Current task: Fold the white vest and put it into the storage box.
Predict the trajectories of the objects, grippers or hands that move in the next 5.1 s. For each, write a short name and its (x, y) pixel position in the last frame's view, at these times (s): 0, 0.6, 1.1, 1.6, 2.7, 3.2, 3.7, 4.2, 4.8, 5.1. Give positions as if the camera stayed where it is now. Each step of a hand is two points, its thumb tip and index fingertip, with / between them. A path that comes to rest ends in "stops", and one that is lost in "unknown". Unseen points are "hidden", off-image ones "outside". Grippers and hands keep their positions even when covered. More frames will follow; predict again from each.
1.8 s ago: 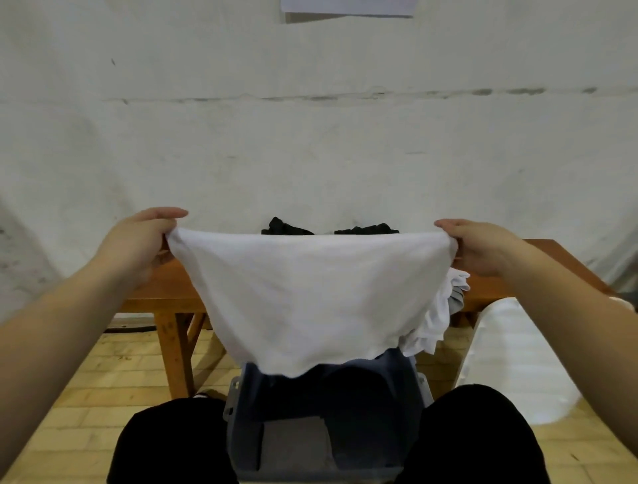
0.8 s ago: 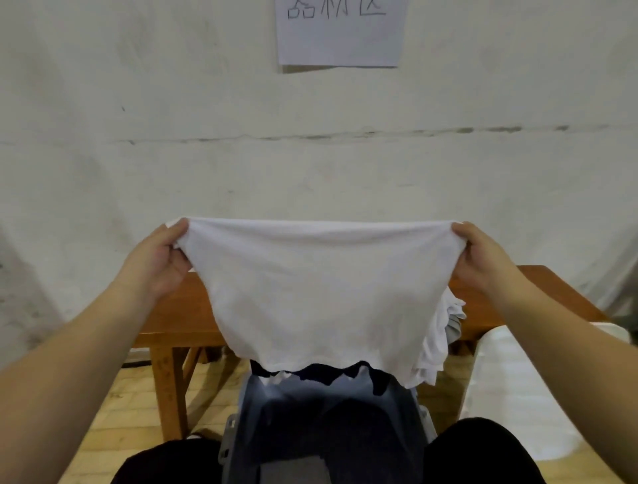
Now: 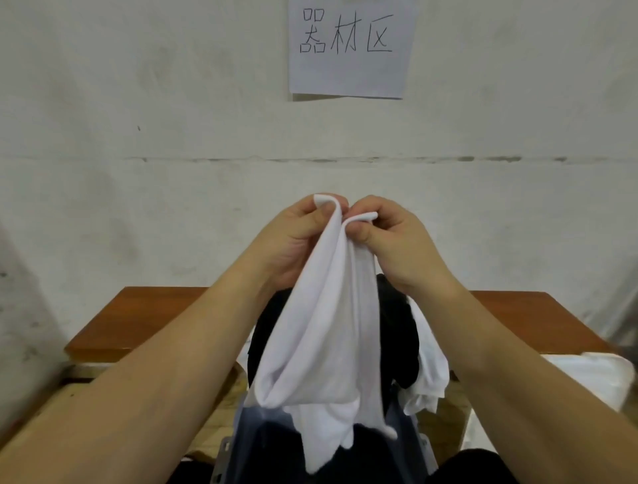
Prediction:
white vest: (327, 334) (332, 328) (341, 319) (312, 324) (296, 278) (294, 321) (295, 328) (296, 330) (294, 331) (295, 350)
left hand: (345, 204)/(348, 213) (355, 223)/(374, 246) (288, 300)/(279, 304) (261, 254)/(261, 257) (258, 211)/(259, 210) (256, 330)/(259, 327) (262, 344)/(258, 348) (265, 347)/(260, 350) (269, 334)/(273, 329) (268, 363)/(272, 358)
right hand: (343, 229)/(347, 225) (339, 239)/(350, 232) (359, 231)/(369, 230) (375, 272)/(387, 275) (334, 215)/(332, 213) (339, 332)/(333, 327) (330, 374)/(327, 364) (304, 380)/(300, 384) (344, 372)/(307, 371) (339, 366)/(328, 367)

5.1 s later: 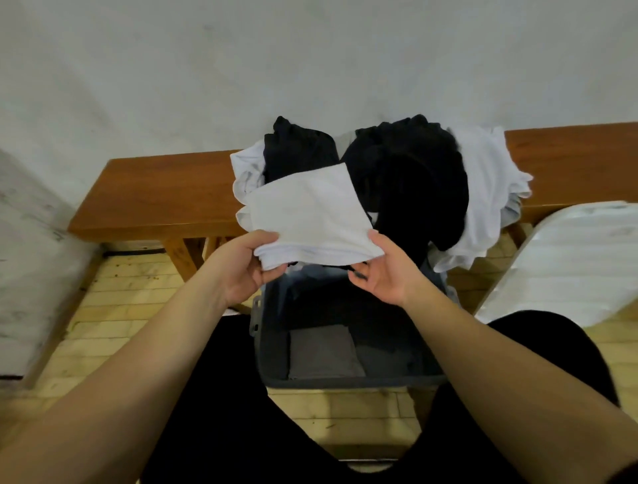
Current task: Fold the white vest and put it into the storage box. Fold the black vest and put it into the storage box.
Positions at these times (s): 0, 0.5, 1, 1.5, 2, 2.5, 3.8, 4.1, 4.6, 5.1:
white vest: (312, 218) (364, 314) (380, 324) (383, 317) (377, 337) (379, 328) stops
black vest: (411, 187) (411, 187) (411, 187) (411, 187) (411, 187) (411, 187) (401, 177) (411, 179) (395, 92) (387, 69)
left hand: (278, 235)/(284, 228) (318, 299)/(326, 305) (355, 329)/(351, 336) (359, 318)/(354, 329) (351, 367)/(345, 373) (358, 342)/(355, 350) (400, 193)/(399, 182) (396, 169)/(401, 173) outside (323, 87)/(301, 92)
right hand: (366, 232)/(353, 234) (410, 296)/(414, 304) (412, 328)/(421, 336) (421, 327)/(422, 327) (414, 353)/(416, 359) (392, 336)/(397, 347) (418, 193)/(419, 187) (439, 155)/(434, 162) outside outside

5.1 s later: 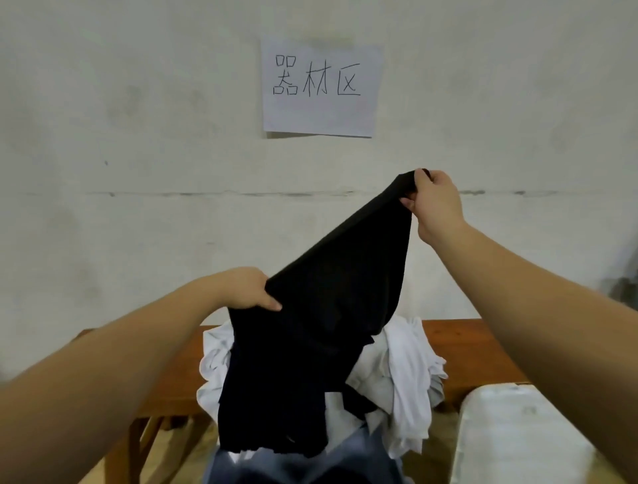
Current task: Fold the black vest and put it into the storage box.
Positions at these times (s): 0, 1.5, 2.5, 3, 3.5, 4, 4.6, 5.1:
black vest: (324, 299) (257, 350) (275, 363) (252, 362) (251, 379) (287, 344) (277, 382) (289, 407)
left hand: (285, 307)/(271, 306) (212, 210)/(217, 217) (274, 290)/(267, 295) (246, 246)/(255, 248) (242, 225)/(251, 233) (296, 290)/(288, 344) (216, 234)/(233, 234) (221, 265)/(234, 259)
right hand: (417, 174)/(410, 177) (324, 334)/(319, 341) (297, 225)/(286, 205) (321, 222)/(320, 193) (249, 231)/(244, 237) (284, 169)/(275, 178) (357, 235)/(350, 239) (362, 270)/(351, 255)

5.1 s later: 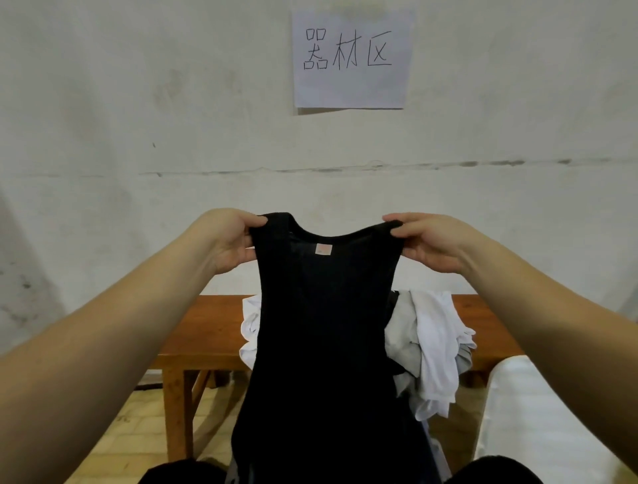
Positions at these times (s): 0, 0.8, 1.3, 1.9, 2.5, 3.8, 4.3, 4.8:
black vest: (324, 354) (332, 351) (318, 372) (310, 384) (355, 373) (322, 375) (319, 355) (323, 365)
left hand: (263, 228)/(273, 224) (311, 222)/(321, 215) (307, 236)/(315, 235) (260, 239)/(267, 236) (326, 241)/(329, 240) (231, 283)/(242, 285) (195, 273)/(192, 272) (197, 290)/(208, 287)
right hand: (392, 234)/(381, 220) (339, 206)/(345, 214) (314, 345)/(315, 331) (368, 349)/(363, 351) (342, 305)/(328, 308) (420, 278)/(412, 284) (440, 281)/(435, 285) (438, 300)/(425, 285)

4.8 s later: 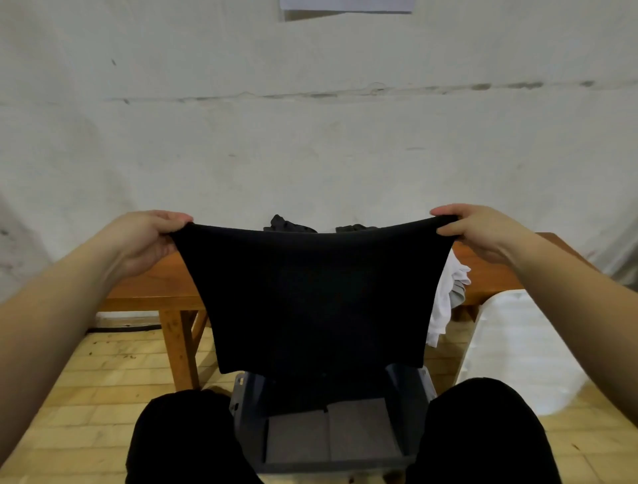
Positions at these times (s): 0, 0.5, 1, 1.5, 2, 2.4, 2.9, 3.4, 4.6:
black vest: (319, 301) (318, 272) (309, 259) (316, 279) (327, 269) (331, 269) (349, 252) (330, 229) (316, 232)
left hand: (180, 227)/(192, 223) (185, 202)/(184, 210) (159, 165)/(168, 164) (289, 123)/(282, 120) (333, 143)/(335, 143) (298, 163)/(300, 184) (283, 236)/(283, 240) (255, 139)/(257, 145) (271, 169)/(274, 173)
right hand: (440, 235)/(427, 219) (451, 204)/(448, 213) (436, 165)/(426, 168) (335, 149)/(331, 137) (318, 169)/(329, 152) (331, 165)/(336, 159) (387, 144)/(396, 147) (413, 152)/(420, 154) (362, 179)/(360, 180)

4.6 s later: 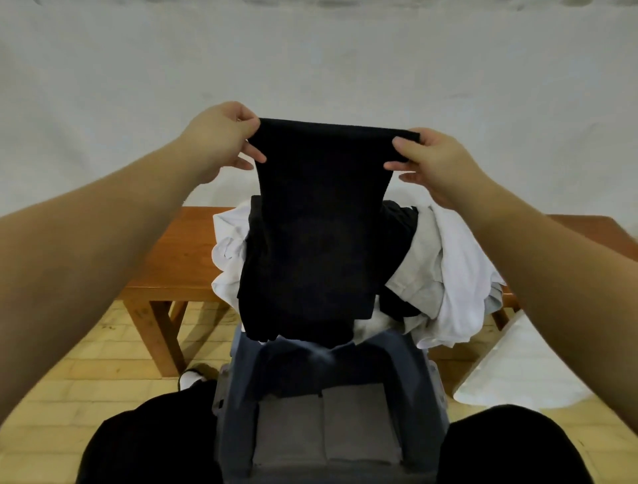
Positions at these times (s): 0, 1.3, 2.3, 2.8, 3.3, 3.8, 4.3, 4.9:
black vest: (321, 222) (316, 273) (365, 322) (327, 414) (309, 418) (296, 412) (297, 415) (323, 441)
left hand: (255, 124)/(261, 130) (269, 287)/(260, 283) (296, 268)/(297, 263) (269, 392)/(277, 395) (262, 398)/(265, 406) (259, 429)/(261, 425) (268, 444)/(266, 449) (348, 387)/(348, 391)
right hand: (394, 145)/(389, 145) (366, 299)/(368, 296) (427, 327)/(399, 317) (380, 398)/(380, 403) (345, 422)/(352, 433) (331, 432)/(336, 442) (340, 451)/(348, 456) (374, 402)/(381, 410)

